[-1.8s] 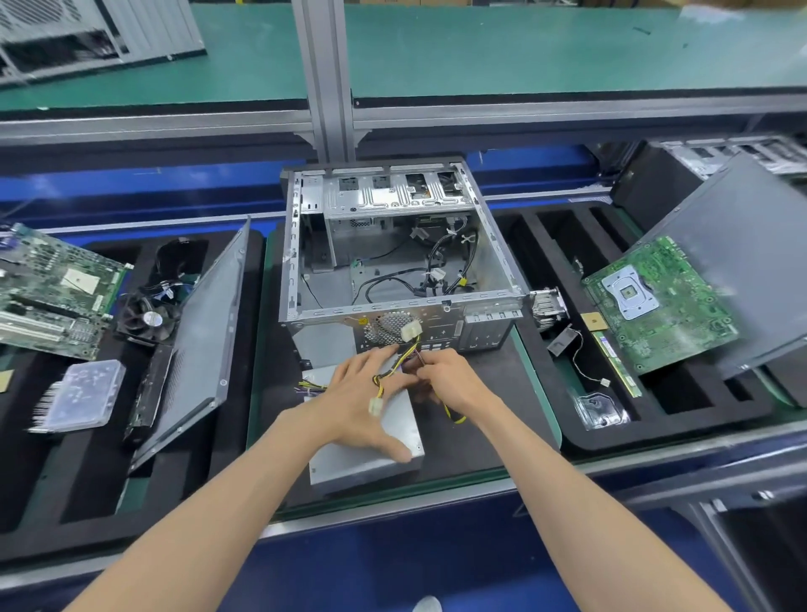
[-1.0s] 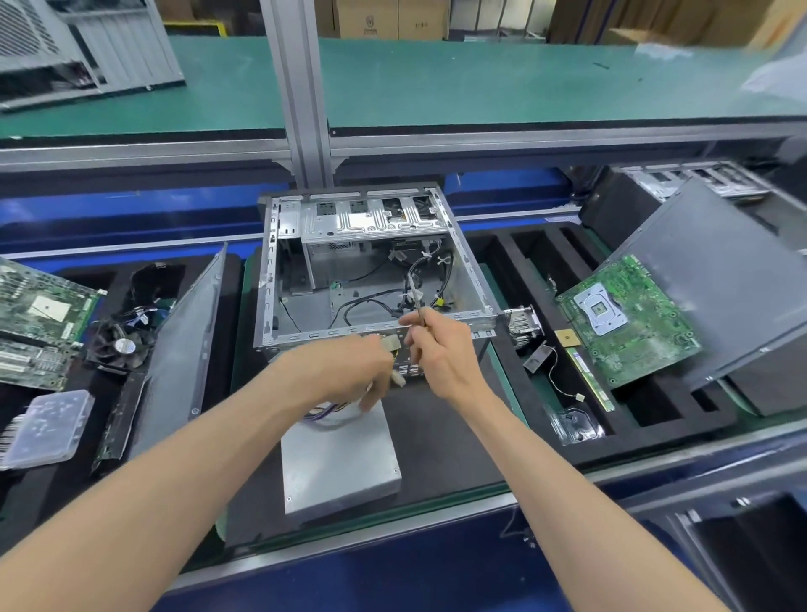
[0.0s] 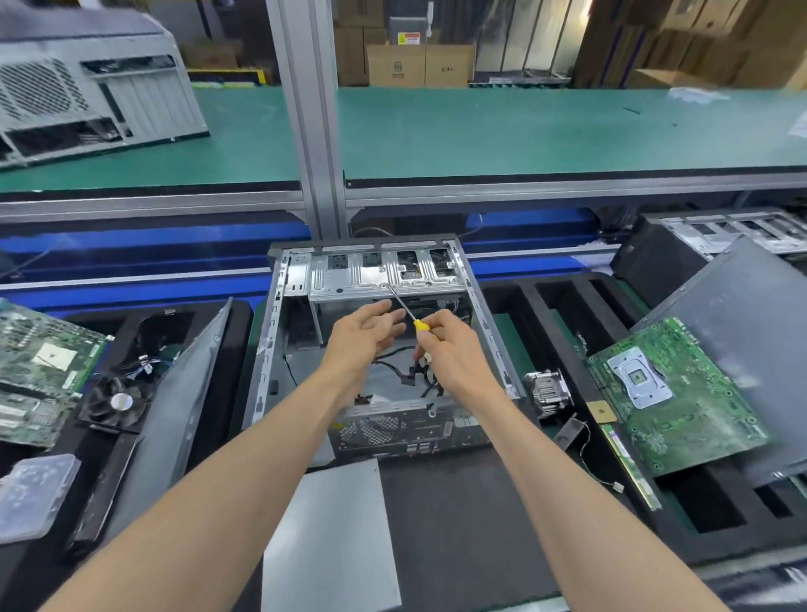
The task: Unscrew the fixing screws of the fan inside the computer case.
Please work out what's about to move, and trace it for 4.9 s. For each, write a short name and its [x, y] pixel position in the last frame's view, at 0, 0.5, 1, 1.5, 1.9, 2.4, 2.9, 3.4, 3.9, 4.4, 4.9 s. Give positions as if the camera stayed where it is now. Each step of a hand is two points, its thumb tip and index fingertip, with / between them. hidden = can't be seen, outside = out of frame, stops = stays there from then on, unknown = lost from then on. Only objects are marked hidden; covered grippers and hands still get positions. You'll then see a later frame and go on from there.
yellow-handled screwdriver: [420, 324] [426, 301] [430, 300] [434, 281] [428, 271] [404, 246] [399, 248] [394, 244] [395, 244] [394, 243] [395, 234]
left hand: [387, 316]/[391, 303] [399, 302]/[387, 308] [408, 294]/[398, 296] stops
right hand: [425, 326]/[419, 325] [435, 304]/[429, 292] [443, 302]/[438, 298] [443, 277]/[436, 277] [438, 270]/[431, 271] [410, 220]/[410, 211] [399, 191]/[392, 212] [371, 180]/[378, 216] [384, 204]/[390, 210] [384, 229]/[386, 218] [393, 237]/[380, 225]

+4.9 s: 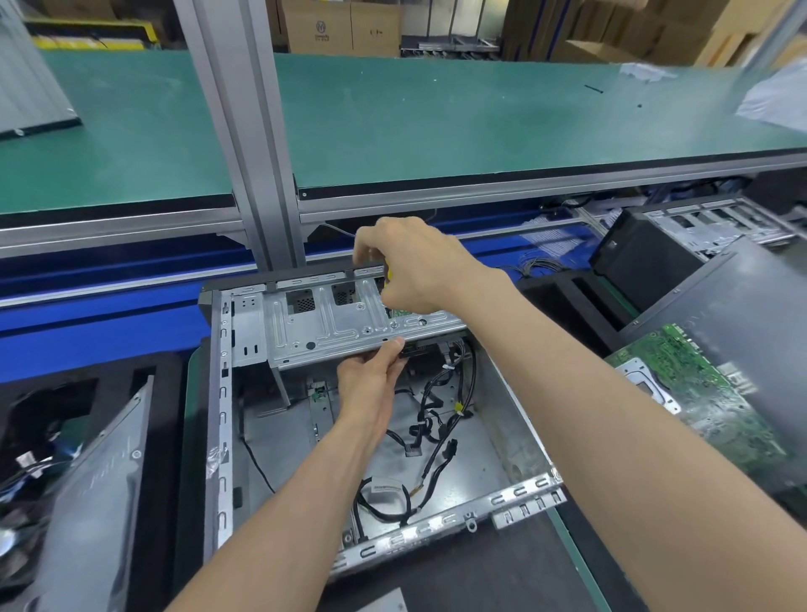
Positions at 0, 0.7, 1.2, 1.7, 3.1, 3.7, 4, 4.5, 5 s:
yellow-handled screwdriver: [390, 276] [394, 294] [390, 284] [387, 275] [392, 294] [403, 291] [405, 266] [404, 250] [400, 245]
left hand: [402, 341]/[370, 347] [401, 341]/[370, 350] [402, 341]/[372, 344] [402, 341]/[370, 352] [402, 341]/[383, 347] [401, 324]/[394, 319] [400, 318]/[391, 323] [368, 301]/[380, 294] [378, 308]/[389, 295]
right hand: [388, 281]/[366, 264] [368, 257]/[392, 249] [379, 277]/[375, 260] [390, 278]/[363, 269] [366, 255]/[388, 247] [382, 258]/[391, 248] [408, 264]/[396, 248] [409, 244]/[403, 226] [400, 244]/[398, 229]

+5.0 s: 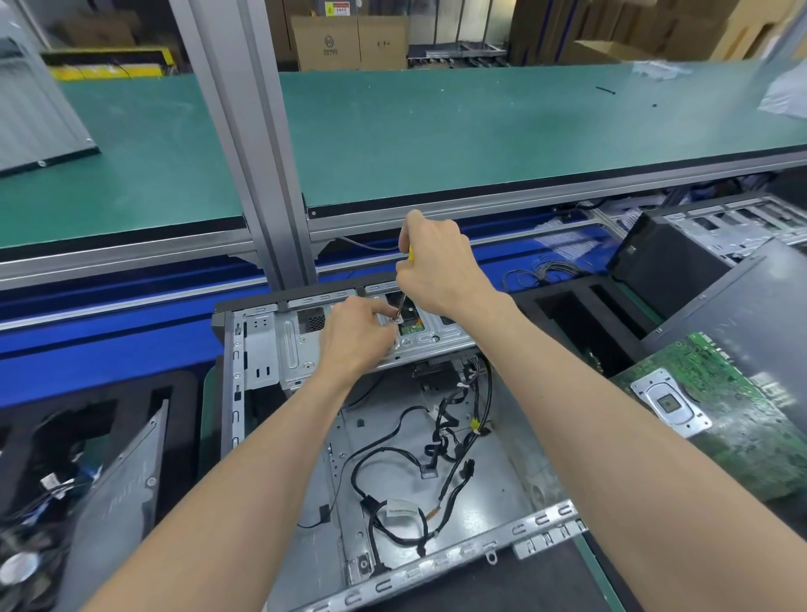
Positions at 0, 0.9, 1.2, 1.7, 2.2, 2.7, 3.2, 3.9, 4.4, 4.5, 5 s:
yellow-handled screwdriver: [410, 262] [397, 276] [393, 284] [394, 282] [401, 277] [409, 267] [395, 277] [397, 278] [391, 264] stops
left hand: [389, 326]/[401, 311] [384, 325]/[396, 314] [387, 324]/[397, 309] [396, 311]/[397, 311] [392, 317]/[397, 308] stops
right hand: [410, 262]/[408, 247] [366, 229]/[384, 263] [364, 215]/[384, 250] [379, 248]/[381, 246] [378, 200]/[382, 254] [397, 204]/[404, 252] [376, 248]/[381, 248] [383, 260]/[381, 244] [402, 265]/[374, 264] [393, 268]/[384, 249] [399, 268]/[374, 257]

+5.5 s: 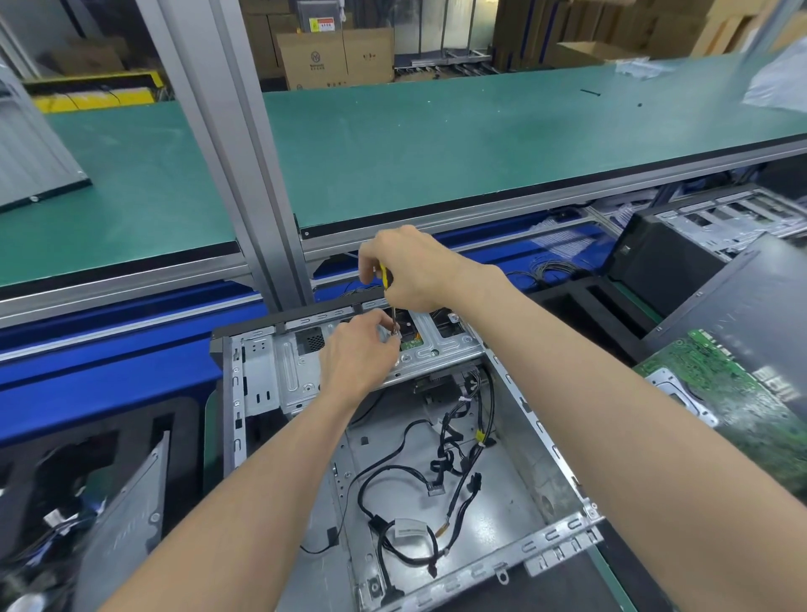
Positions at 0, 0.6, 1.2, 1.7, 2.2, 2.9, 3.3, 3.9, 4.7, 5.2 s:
yellow-handled screwdriver: [386, 281] [390, 284] [400, 296] [403, 290] [458, 272] [464, 283] [461, 273] [459, 280] [455, 269] [452, 270]
left hand: [392, 332]/[395, 325] [393, 331]/[396, 325] [397, 330]/[399, 329] [400, 328]/[400, 332] [384, 308]/[388, 328] [450, 329]/[456, 307] stops
right hand: [396, 280]/[367, 275] [392, 286]/[371, 266] [379, 277]/[386, 262] [406, 280]/[394, 272] [470, 256]/[466, 247] [464, 260]/[471, 250] [459, 205]/[459, 255] [443, 216]/[443, 248] [463, 263]/[440, 269] [458, 266]/[439, 267]

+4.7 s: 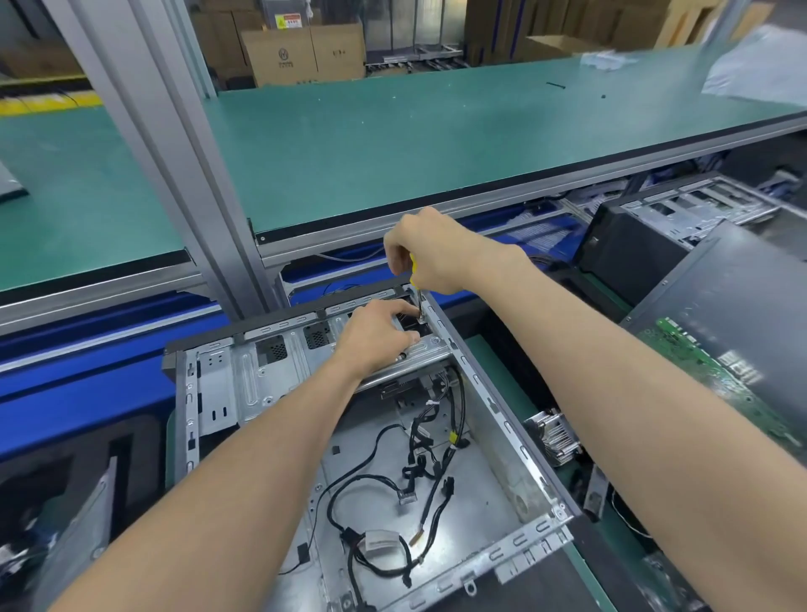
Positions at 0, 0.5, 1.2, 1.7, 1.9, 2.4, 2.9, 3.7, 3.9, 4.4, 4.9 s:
yellow-handled screwdriver: [415, 270] [413, 271] [414, 268] [417, 267] [422, 277] [423, 278] [420, 278] [419, 276] [425, 277] [445, 294] [447, 288]
left hand: [417, 332]/[422, 310] [418, 331]/[422, 309] [414, 326]/[424, 309] [412, 327]/[424, 311] [411, 327]/[424, 310] [412, 328]/[424, 309] [408, 326]/[423, 310] [425, 311]/[422, 309] [424, 310]/[421, 306] [400, 303]/[403, 313] [399, 346]/[436, 336]
right hand: [423, 263]/[400, 270] [419, 267]/[399, 269] [416, 269]/[396, 260] [420, 270]/[397, 259] [398, 246]/[417, 242] [400, 251]/[425, 243] [411, 268]/[405, 259] [421, 262]/[415, 260] [429, 275]/[415, 269] [445, 277]/[442, 263] [450, 284]/[444, 272]

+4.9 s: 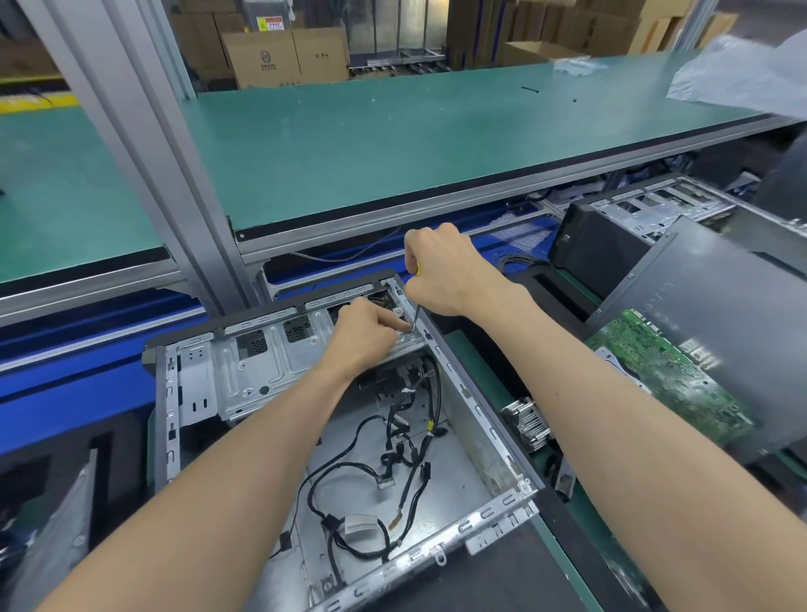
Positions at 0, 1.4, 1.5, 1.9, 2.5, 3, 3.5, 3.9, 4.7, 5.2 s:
yellow-handled screwdriver: [419, 280] [406, 275] [405, 279] [411, 291] [415, 293] [409, 285] [413, 291] [413, 292] [414, 295] [418, 297]
left hand: [376, 338]/[412, 328] [378, 339]/[412, 341] [379, 338]/[413, 331] [383, 340]/[415, 328] [380, 340]/[411, 331] [380, 338]/[413, 334] [381, 338]/[412, 331] [388, 333]/[411, 327] [401, 329]/[413, 325] [400, 330]/[412, 325]
right hand: [421, 276]/[416, 265] [380, 248]/[381, 272] [372, 251]/[377, 277] [398, 227]/[412, 255] [410, 256]/[411, 259] [388, 249]/[363, 248] [400, 241]/[394, 251] [394, 260]/[399, 261] [397, 265]/[408, 262] [397, 271]/[419, 264]

